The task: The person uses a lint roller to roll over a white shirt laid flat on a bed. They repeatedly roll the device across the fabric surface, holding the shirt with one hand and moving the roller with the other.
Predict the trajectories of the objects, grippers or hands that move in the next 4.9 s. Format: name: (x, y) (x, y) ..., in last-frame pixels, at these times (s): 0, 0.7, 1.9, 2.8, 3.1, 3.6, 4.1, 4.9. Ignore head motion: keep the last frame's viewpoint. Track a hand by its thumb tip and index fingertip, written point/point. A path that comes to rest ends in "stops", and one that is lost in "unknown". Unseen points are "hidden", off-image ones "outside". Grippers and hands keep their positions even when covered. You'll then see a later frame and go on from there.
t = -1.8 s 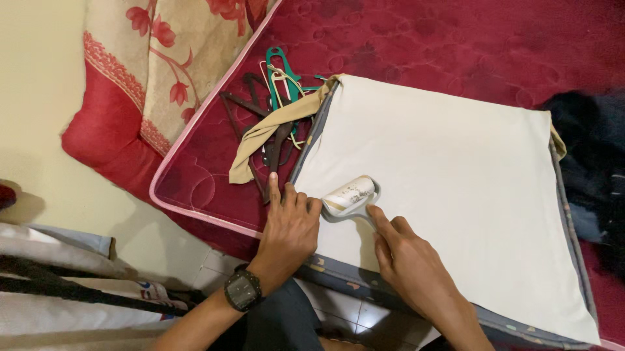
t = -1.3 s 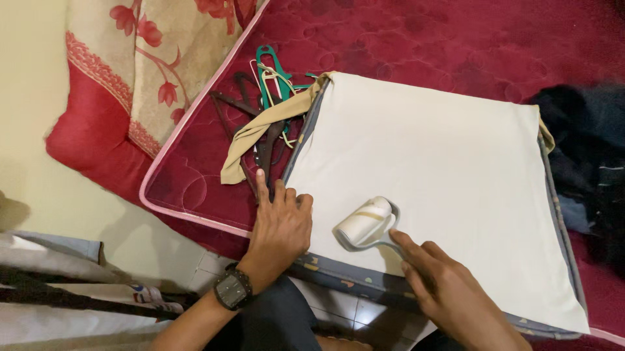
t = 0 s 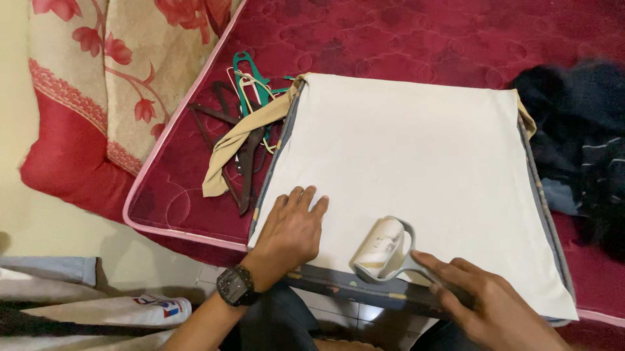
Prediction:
lint roller with gray handle: (385, 250) (374, 235) (419, 230) (461, 260) (460, 258) (434, 243) (483, 270) (493, 221)
left hand: (314, 220)/(320, 195) (346, 219)/(345, 191) (370, 234)/(364, 200) (367, 235)/(364, 200) (366, 234)/(362, 199) (365, 233)/(362, 199) (369, 232)/(366, 197) (431, 250)/(423, 210)
right hand: (442, 295)/(423, 261) (414, 263)/(401, 232) (466, 259)/(458, 240) (518, 293)/(508, 273) (518, 288)/(510, 272) (485, 270)/(473, 253) (546, 306)/(529, 280) (525, 260)/(525, 234)

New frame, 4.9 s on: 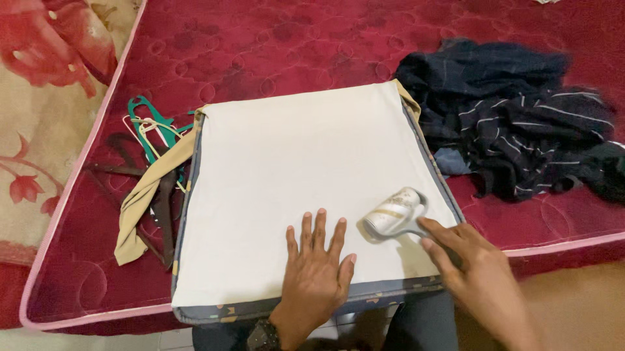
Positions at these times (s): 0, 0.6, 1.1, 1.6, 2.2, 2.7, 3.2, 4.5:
lint roller with gray handle: (396, 214) (378, 203) (412, 250) (387, 213) (409, 235) (426, 252) (417, 206) (430, 219)
left hand: (352, 256)/(339, 219) (350, 260)/(338, 220) (352, 260)/(340, 223) (363, 263)/(351, 225) (363, 265)/(354, 227) (379, 266)/(374, 229) (384, 270)/(381, 232) (402, 267)/(393, 231)
right hand: (427, 243)/(423, 220) (398, 234)/(396, 213) (443, 287)/(436, 256) (410, 244)/(408, 217) (441, 273)/(436, 239) (458, 291)/(455, 255) (436, 239)/(437, 214) (456, 253)/(455, 228)

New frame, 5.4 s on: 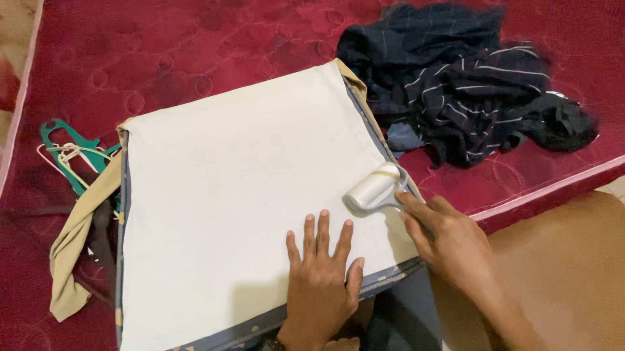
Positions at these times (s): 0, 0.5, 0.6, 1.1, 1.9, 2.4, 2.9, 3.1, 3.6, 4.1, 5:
lint roller with gray handle: (377, 190) (412, 225) (418, 232) (432, 244) (388, 207) (424, 241) (371, 245) (361, 247) (319, 262) (345, 259) (301, 262)
left hand: (360, 261)/(347, 222) (360, 262)/(347, 222) (360, 261)/(347, 222) (360, 261)/(347, 223) (360, 261)/(336, 219) (360, 262)/(338, 221) (348, 290)/(309, 244) (340, 309)/(304, 260) (329, 328)/(286, 285) (319, 332)/(285, 289) (263, 339)/(239, 311)
right hand: (407, 217)/(402, 192) (447, 259)/(439, 225) (457, 266)/(447, 231) (478, 283)/(462, 254) (421, 235)/(414, 207) (462, 274)/(454, 246) (419, 267)/(401, 241) (412, 267)/(389, 237) (379, 266)/(340, 244) (405, 263)/(367, 239) (355, 257)/(323, 240)

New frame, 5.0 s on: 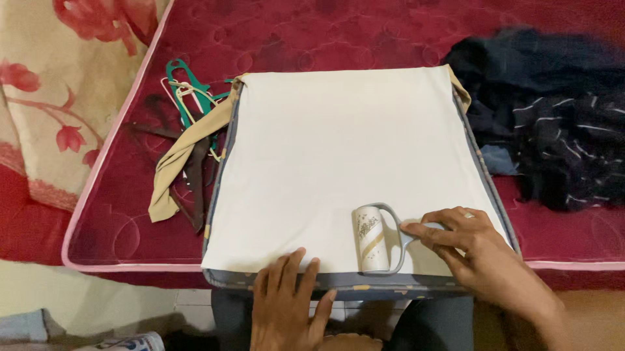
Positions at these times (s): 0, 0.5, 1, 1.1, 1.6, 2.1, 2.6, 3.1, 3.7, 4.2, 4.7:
lint roller with gray handle: (378, 239) (333, 247) (369, 251) (374, 252) (355, 257) (325, 258) (302, 262) (284, 243) (329, 246) (280, 248) (239, 254)
left hand: (329, 294)/(312, 263) (308, 289)/(295, 256) (291, 259)/(264, 214) (290, 260)/(260, 217) (287, 269)/(251, 221) (280, 268)/(247, 223) (251, 266)/(224, 232) (244, 265)/(225, 232) (242, 266)/(223, 233) (235, 268)/(209, 234) (207, 269)/(192, 232)
right hand: (435, 250)/(406, 225) (384, 253)/(356, 231) (432, 264)/(404, 244) (436, 262)/(409, 242) (411, 260)/(393, 249) (375, 260)/(350, 244) (349, 261)/(325, 246) (339, 248)/(304, 223) (385, 254)/(352, 233) (335, 246)/(298, 226) (292, 250)/(257, 234)

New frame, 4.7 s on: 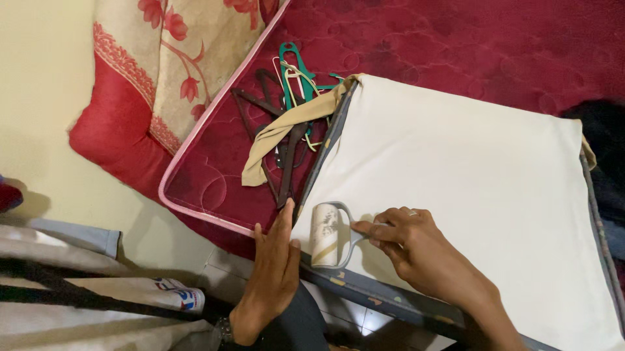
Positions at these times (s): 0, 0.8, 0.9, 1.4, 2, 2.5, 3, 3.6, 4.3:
lint roller with gray handle: (330, 235) (386, 207) (389, 206) (356, 194) (334, 185) (374, 200) (362, 177) (376, 191) (378, 169)
left hand: (293, 239)/(288, 201) (338, 238)/(334, 206) (343, 241)/(339, 212) (344, 244)/(333, 222) (344, 244)/(331, 230) (342, 244)/(331, 231) (340, 245)/(330, 231) (338, 245)/(327, 232) (336, 245)/(326, 234)
right hand: (383, 246)/(351, 221) (435, 231)/(414, 201) (433, 224)/(415, 197) (403, 205)/(383, 187) (379, 197)/(359, 178) (412, 216)/(401, 194) (394, 194)/(387, 176) (417, 221)/(400, 188) (401, 195)/(395, 174)

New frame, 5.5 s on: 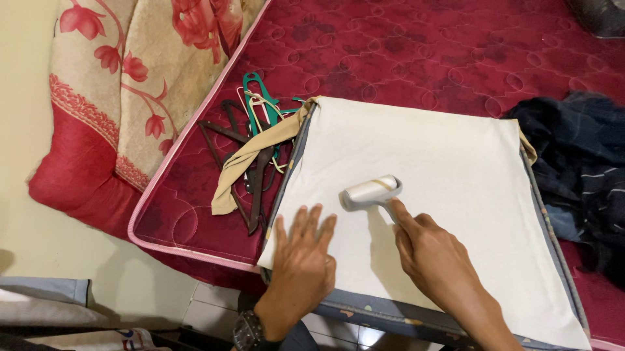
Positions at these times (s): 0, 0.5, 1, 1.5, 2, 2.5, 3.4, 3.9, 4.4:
lint roller with gray handle: (373, 193) (352, 162) (353, 161) (358, 170) (344, 147) (355, 159) (332, 133) (349, 154) (363, 174)
left hand: (323, 254)/(326, 215) (344, 252)/(334, 220) (346, 232)/(334, 216) (347, 234)/(334, 206) stops
right hand: (396, 232)/(396, 201) (374, 192)/(371, 168) (375, 195)/(372, 167) (383, 203)/(379, 176) (365, 176)/(362, 151) (385, 187)/(378, 164) (357, 161)/(350, 138) (379, 180)/(372, 157) (398, 199)/(388, 174)

